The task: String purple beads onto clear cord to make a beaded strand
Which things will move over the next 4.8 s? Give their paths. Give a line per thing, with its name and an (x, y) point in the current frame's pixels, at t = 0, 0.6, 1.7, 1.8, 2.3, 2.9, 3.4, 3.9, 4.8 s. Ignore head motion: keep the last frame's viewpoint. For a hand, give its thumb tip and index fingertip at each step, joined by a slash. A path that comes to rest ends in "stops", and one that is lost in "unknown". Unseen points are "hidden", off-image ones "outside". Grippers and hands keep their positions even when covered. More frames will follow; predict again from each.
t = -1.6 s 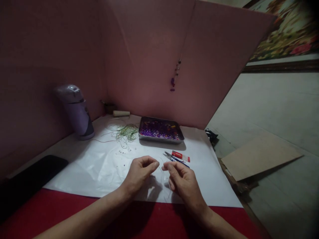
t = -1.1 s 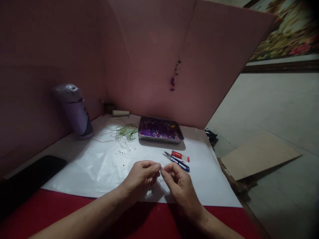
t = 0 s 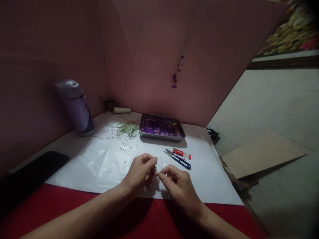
thin clear beading cord: (159, 170) (160, 168) (169, 172) (168, 172) (162, 170) (159, 172) (165, 172) (169, 173) (169, 173)
left hand: (160, 157)/(155, 165) (161, 159)/(158, 167) (167, 167)/(164, 173) (166, 165)/(161, 171) (162, 160)/(158, 165) (160, 158)/(157, 164) (165, 161)/(162, 170) (164, 172)/(163, 172) (162, 173)/(163, 173)
right hand: (161, 173)/(160, 181) (162, 172)/(161, 175) (170, 161)/(173, 168) (170, 161)/(172, 166) (164, 172)/(167, 179) (162, 178)/(161, 185) (167, 164)/(168, 169) (171, 160)/(173, 168) (172, 159)/(174, 167)

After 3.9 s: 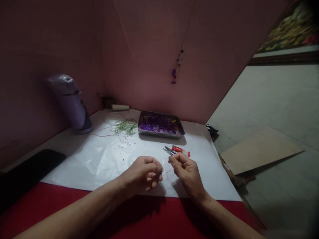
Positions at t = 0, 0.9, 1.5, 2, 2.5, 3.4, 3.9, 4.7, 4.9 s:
thin clear beading cord: (167, 171) (167, 171) (167, 172) (162, 169) (163, 171) (163, 169) (164, 170) (161, 168) (164, 170)
left hand: (162, 170)/(162, 170) (160, 170)/(162, 170) (160, 172)/(159, 172) (161, 163)/(160, 167) (162, 166)/(160, 169) (165, 171)/(162, 176) (162, 167)/(161, 170) (160, 163)/(158, 165) (163, 161)/(161, 168)
right hand: (170, 158)/(171, 165) (171, 157)/(173, 165) (170, 157)/(172, 165) (167, 165)/(166, 164) (166, 166)/(165, 172) (165, 164)/(163, 165) (166, 164)/(168, 169) (164, 171)/(163, 176) (166, 164)/(163, 164)

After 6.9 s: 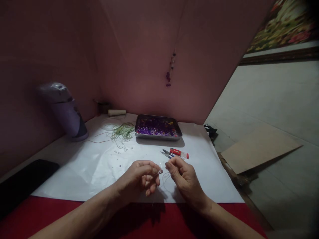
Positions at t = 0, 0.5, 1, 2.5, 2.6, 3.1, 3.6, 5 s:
thin clear beading cord: (165, 175) (165, 174) (166, 176) (164, 176) (164, 176) (160, 173) (154, 170) (156, 171)
left hand: (159, 172)/(161, 172) (160, 171)/(163, 173) (160, 171)/(160, 173) (159, 174)/(161, 174) (161, 172)/(159, 176) (157, 166)/(153, 168) (151, 158)/(144, 162) (151, 156)/(142, 163)
right hand: (167, 163)/(171, 173) (167, 163)/(170, 172) (168, 164)/(169, 172) (167, 165)/(166, 166) (166, 166)/(166, 167) (166, 166)/(165, 164) (165, 173)/(162, 175) (169, 169)/(166, 170)

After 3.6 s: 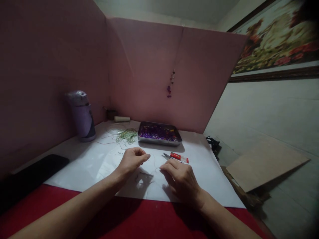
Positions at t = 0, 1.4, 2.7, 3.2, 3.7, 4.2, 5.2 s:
thin clear beading cord: (155, 167) (156, 167) (162, 168) (163, 169) (164, 172) (170, 175) (157, 168)
left hand: (152, 155)/(146, 159) (152, 153)/(143, 159) (163, 164)/(158, 175) (163, 164)/(160, 175) (166, 171)/(160, 180) (165, 191)/(163, 195) (157, 163)/(157, 165)
right hand: (165, 169)/(161, 172) (168, 165)/(166, 166) (166, 160)/(161, 162) (167, 160)/(161, 163) (165, 161)/(164, 166) (176, 149)/(174, 154) (160, 165)/(161, 174)

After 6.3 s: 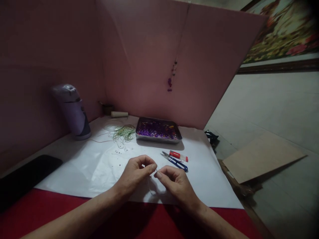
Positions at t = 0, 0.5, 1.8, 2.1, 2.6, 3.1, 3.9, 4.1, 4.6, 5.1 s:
right hand: (157, 173)/(157, 181) (157, 174)/(158, 180) (159, 170)/(161, 178) (158, 170)/(161, 178) (158, 173)/(161, 179) (160, 171)/(162, 177) (158, 171)/(161, 177) (158, 171)/(160, 178) (162, 168)/(165, 174) (161, 169)/(164, 175)

